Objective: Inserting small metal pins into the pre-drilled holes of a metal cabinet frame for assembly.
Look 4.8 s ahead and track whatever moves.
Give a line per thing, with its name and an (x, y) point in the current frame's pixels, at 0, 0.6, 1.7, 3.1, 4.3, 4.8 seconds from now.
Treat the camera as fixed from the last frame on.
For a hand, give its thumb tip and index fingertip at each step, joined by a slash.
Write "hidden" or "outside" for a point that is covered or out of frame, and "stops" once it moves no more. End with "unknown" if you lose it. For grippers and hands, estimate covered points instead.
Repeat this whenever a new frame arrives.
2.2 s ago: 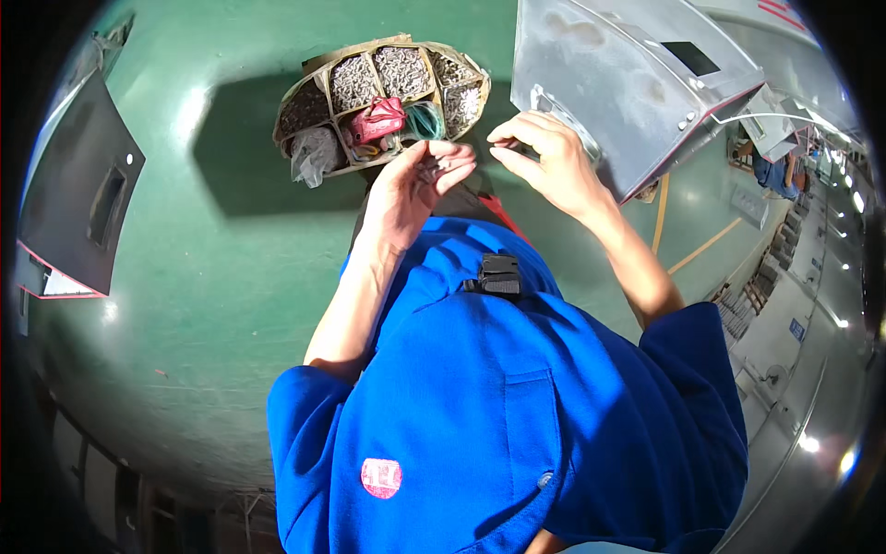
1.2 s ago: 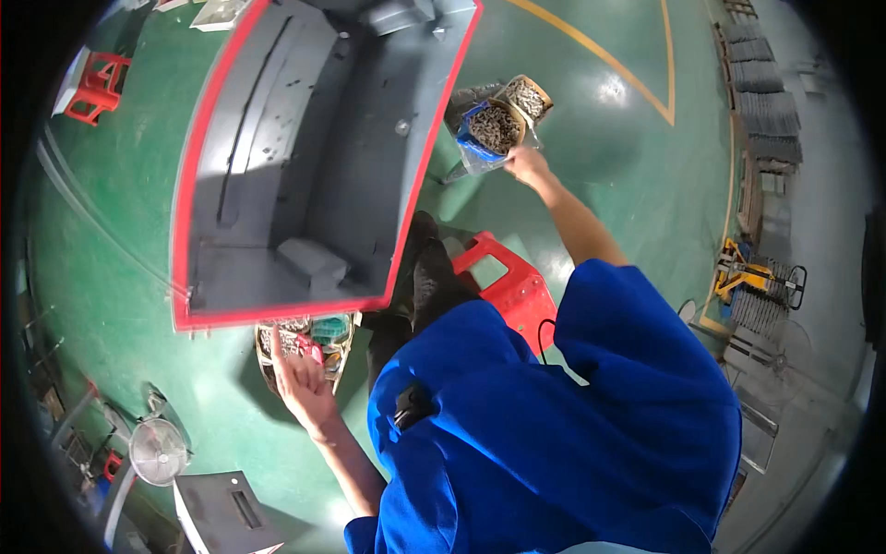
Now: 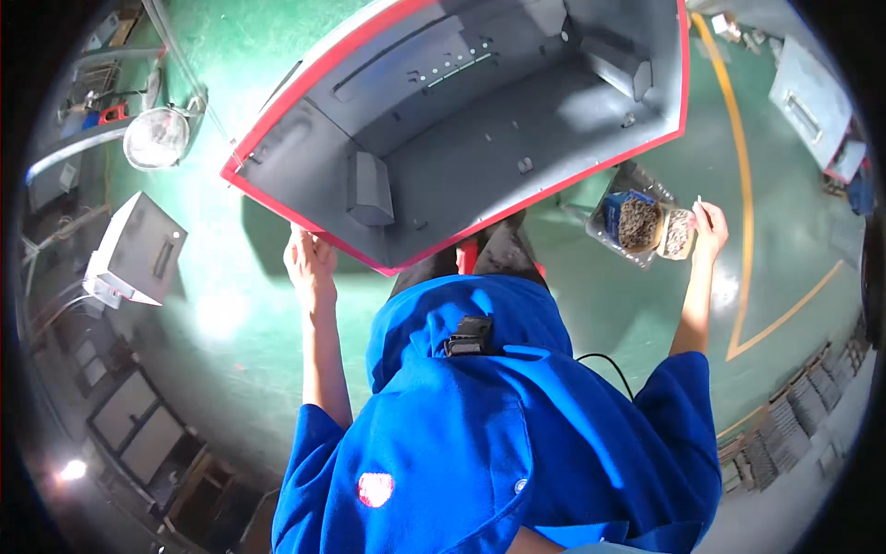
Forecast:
gray metal cabinet with red-taped rim: (471, 127) (350, 126) (357, 117) (297, 149) stops
small metal pin: (699, 199) (242, 65) hidden hidden hidden hidden
left hand: (298, 224)/(314, 238) (347, 241)/(331, 206) (321, 257)/(334, 256) (426, 246)/(467, 243) (500, 210)/(527, 221) (496, 213)/(521, 224)
right hand: (697, 205)/(700, 203) (236, 59)/(240, 54) (258, 98)/(262, 89) (462, 302)/(467, 293) (522, 286)/(524, 277) (513, 277)/(510, 270)

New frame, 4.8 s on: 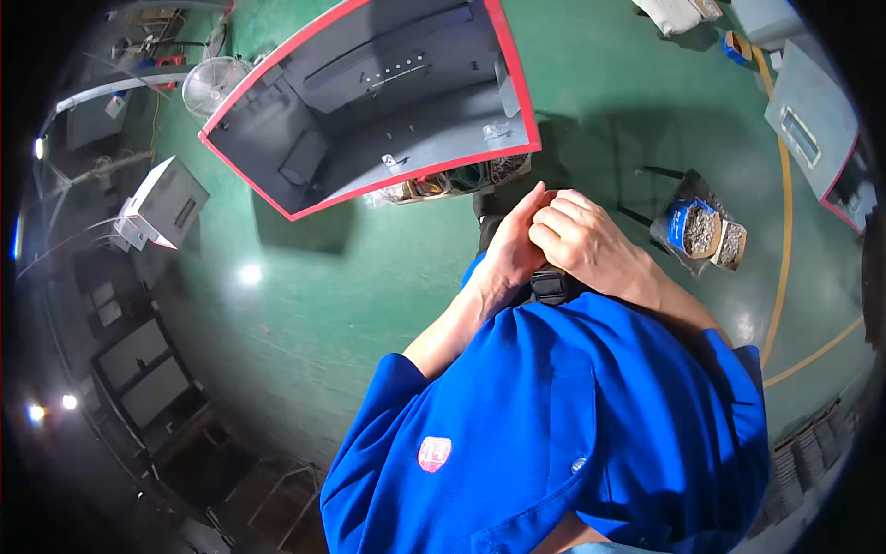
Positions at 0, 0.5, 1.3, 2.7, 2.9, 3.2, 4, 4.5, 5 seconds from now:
gray metal cabinet with red-taped rim: (818, 134) (818, 134) (818, 134) (818, 134) (818, 134) (818, 134) (794, 123) (777, 111) (777, 108)
small metal pin: hidden hidden hidden hidden hidden (540, 189) (620, 175) (610, 162) (599, 162)
left hand: (537, 182)/(560, 195) (487, 189)/(507, 197) (456, 188)/(467, 197) (469, 195)/(484, 203) (494, 195)/(497, 209) (534, 188)/(535, 202) (618, 179)/(620, 189) (608, 167)/(612, 175) (598, 167)/(601, 175)
right hand: (547, 243)/(544, 235) (485, 228)/(481, 224) (462, 196)/(451, 189) (476, 205)/(474, 199) (503, 200)/(502, 195) (610, 158)/(613, 160) (801, 58)/(798, 52) (775, 31)/(772, 27) (764, 24)/(767, 23)

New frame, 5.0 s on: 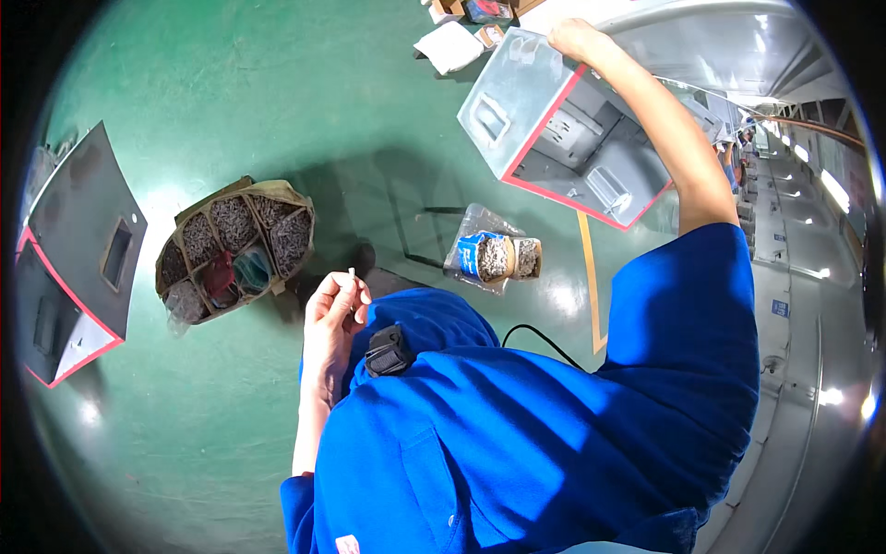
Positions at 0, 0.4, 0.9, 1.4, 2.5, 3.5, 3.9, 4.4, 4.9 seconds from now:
gray metal cabinet with red-taped rim: (568, 127) (580, 135) (571, 140) (480, 164) (480, 164) (537, 162) (530, 149) (437, 130) (493, 159)
small metal pin: (352, 273) (365, 269) (371, 255) (380, 223) hidden hidden hidden hidden hidden
left hand: (353, 280)/(358, 288) (365, 275)/(372, 285) (368, 261)/(377, 272) (372, 230)/(391, 250) (262, 259)/(301, 232) (464, 180)/(492, 146) (455, 193)/(490, 139) (381, 208)/(411, 147) (365, 210)/(383, 151)
right hand: (561, 42)/(566, 40) (569, 62)/(575, 61) (566, 75)/(575, 74) (401, 200)/(399, 200) (318, 284)/(299, 275) (524, 212)/(518, 205) (531, 219)/(526, 207) (466, 217)/(456, 203) (490, 275)/(461, 263)

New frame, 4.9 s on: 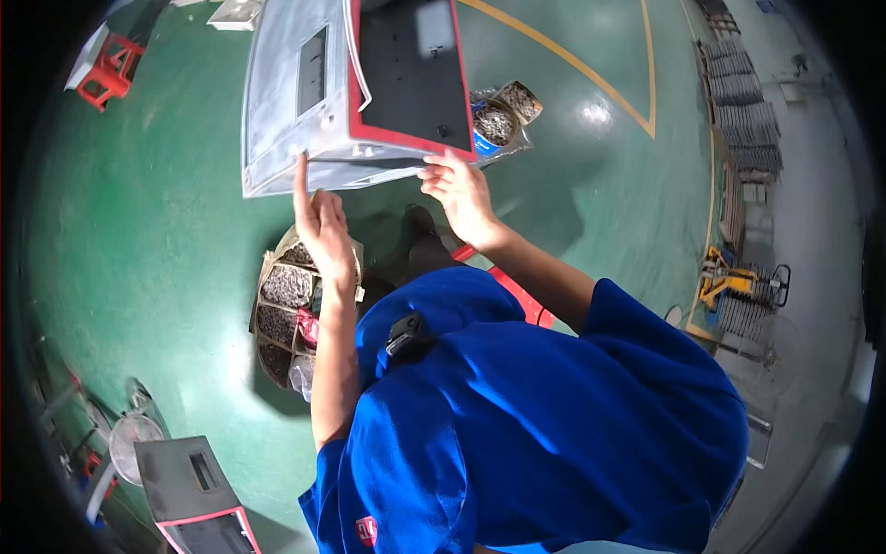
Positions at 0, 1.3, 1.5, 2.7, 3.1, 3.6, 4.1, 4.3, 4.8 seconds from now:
gray metal cabinet with red-taped rim: (360, 90) (382, 133) (373, 161) (294, 199) (292, 206) (289, 199) (288, 214) (313, 200) (295, 199)
left hand: (328, 196)/(301, 158) (345, 258)/(327, 279) (334, 296)/(325, 315) (345, 288)/(308, 262) (348, 312)/(313, 295) (350, 329)/(326, 318) (316, 353)/(286, 345) (297, 369)/(267, 357) (313, 323)/(296, 312)
right hand: (453, 150)/(429, 161) (516, 121)/(519, 115) (520, 117)/(523, 114) (246, 261)/(248, 261) (253, 295)/(253, 288) (257, 306)/(259, 296) (352, 478)/(333, 451) (405, 259)/(405, 249) (525, 125)/(525, 126)

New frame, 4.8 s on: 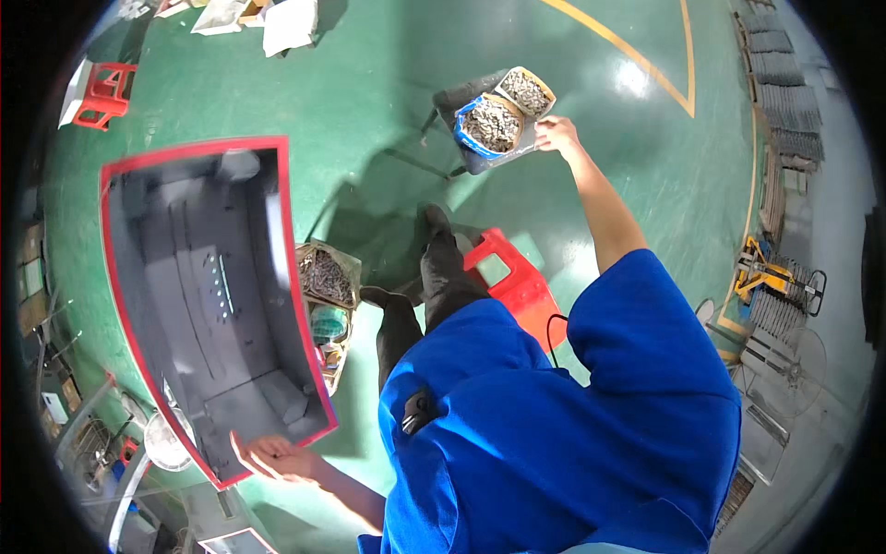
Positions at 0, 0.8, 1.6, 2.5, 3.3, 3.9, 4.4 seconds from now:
gray metal cabinet with red-taped rim: (215, 305) (229, 267) (224, 289) (206, 373) (206, 370) (214, 358) (209, 353)
small metal pin: hidden hidden hidden hidden hidden (236, 266) (261, 295)
left hand: (245, 446)/(233, 429) (265, 344)/(261, 328) (244, 305)/(253, 285) (267, 319)/(270, 324) (273, 317)/(274, 322) (258, 321)/(259, 326) (258, 322)/(257, 327)
right hand: (533, 126)/(533, 126) (529, 86)/(529, 83) (528, 76)/(531, 77) (179, 295)/(176, 303) (185, 309)/(183, 300) (168, 285)/(174, 283) (206, 297)/(200, 290)

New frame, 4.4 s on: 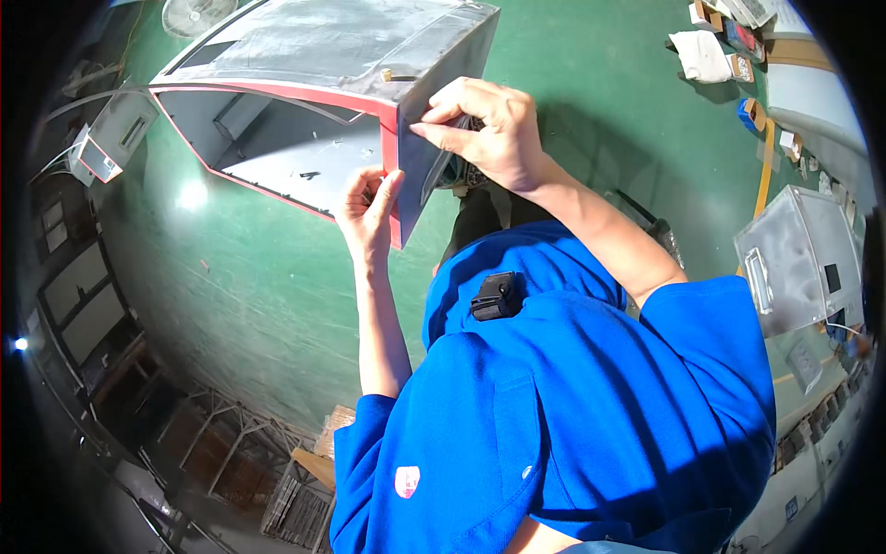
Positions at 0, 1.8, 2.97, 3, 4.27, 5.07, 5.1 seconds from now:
gray metal cabinet with red-taped rim: (330, 111) (309, 86) (279, 115) (281, 108) (223, 137) stops
small metal pin: (413, 129) hidden (303, 173) (303, 173) hidden hidden hidden
small metal pin: hidden hidden hidden hidden hidden (431, 192) (399, 204)
left hand: (399, 175)/(391, 173) (281, 173)/(278, 168) (299, 196)/(292, 197) (297, 194)/(290, 195) (337, 262)/(344, 255) (282, 280)/(289, 277) (279, 280)/(287, 278)
right hand: (426, 127)/(434, 117) (678, 308)/(679, 309) (388, 33)/(389, 35) (388, 31)/(390, 33) (539, 173)/(547, 171) (443, 196)/(447, 201) (407, 207)/(412, 211)

